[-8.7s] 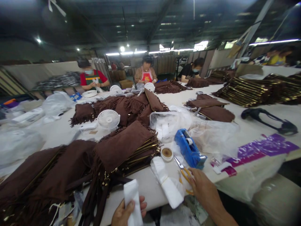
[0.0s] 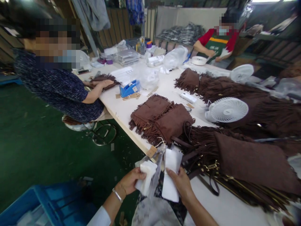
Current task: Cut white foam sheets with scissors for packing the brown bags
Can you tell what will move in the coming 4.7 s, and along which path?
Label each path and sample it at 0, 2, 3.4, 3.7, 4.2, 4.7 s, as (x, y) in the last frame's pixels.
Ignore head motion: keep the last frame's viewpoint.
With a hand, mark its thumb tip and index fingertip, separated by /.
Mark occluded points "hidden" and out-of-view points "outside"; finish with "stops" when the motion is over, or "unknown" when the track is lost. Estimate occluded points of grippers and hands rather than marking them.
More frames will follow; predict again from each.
small stack of short white foam pieces: (146, 177) (219, 198) (259, 215) (265, 222) (261, 224) (258, 223)
banded bundle of long white foam strips: (171, 175) outside outside outside outside outside
left hand: (146, 177)/(152, 172) (230, 201)/(224, 202) (257, 213)/(258, 207) (263, 222)/(262, 206) outside/(267, 215) outside/(269, 218)
right hand: (169, 169)/(172, 167) outside outside outside outside unknown

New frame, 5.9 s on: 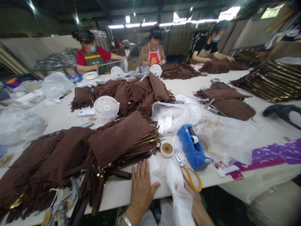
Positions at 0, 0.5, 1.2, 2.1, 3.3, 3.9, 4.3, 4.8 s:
small stack of short white foam pieces: (154, 168) (145, 177) stops
banded bundle of long white foam strips: (179, 193) (171, 197) (153, 216) outside outside outside outside outside
left hand: (156, 181)/(149, 163) (161, 200)/(161, 187) (149, 207)/(161, 200) outside unknown
right hand: (178, 182)/(173, 180) (171, 193)/(167, 188) (162, 206)/(161, 192) (148, 206)/(147, 187) (144, 214)/(143, 203) (144, 216)/(144, 208) (148, 211)/(144, 200) (146, 213)/(145, 205)

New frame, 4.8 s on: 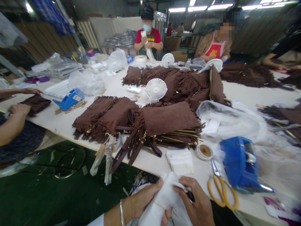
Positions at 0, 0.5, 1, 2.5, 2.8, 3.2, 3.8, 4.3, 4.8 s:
banded bundle of long white foam strips: (159, 205) (160, 203) (159, 201) (143, 169) (147, 163) (158, 153) (159, 156) (149, 156) (149, 156)
thin bunch of white foam strips: hidden (180, 192) (179, 182) (173, 156) (184, 152) (189, 153) (193, 149) (184, 165) (187, 181)
left hand: (159, 177)/(172, 205) (159, 176)/(174, 204) (161, 178)/(175, 199) (150, 169)/(155, 172) (154, 164)/(157, 168) (152, 154)/(154, 154) (148, 158)/(154, 146) (189, 177)/(192, 154) (188, 191)/(197, 193)
right hand: (179, 189)/(180, 183) (181, 192)/(179, 192) (181, 184)/(179, 183) (192, 150)/(191, 148) (202, 150)/(202, 147) (209, 154)/(208, 150) (206, 143)/(206, 144) (196, 149)/(197, 150) (190, 164)/(192, 165)

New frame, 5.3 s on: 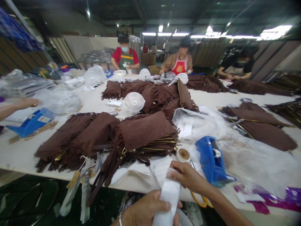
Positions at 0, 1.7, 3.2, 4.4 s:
yellow-handled scissors: (200, 196) (200, 196) (213, 192) (215, 211)
thin bunch of white foam strips: (168, 198) (166, 220) (185, 201) (187, 195)
left hand: (171, 205)/(179, 205) (170, 201)/(174, 198) (189, 197)/(190, 199) (191, 194)/(194, 199)
right hand: (169, 173)/(173, 176) (168, 215)/(175, 217) (213, 197)/(210, 183) (212, 218)/(205, 212)

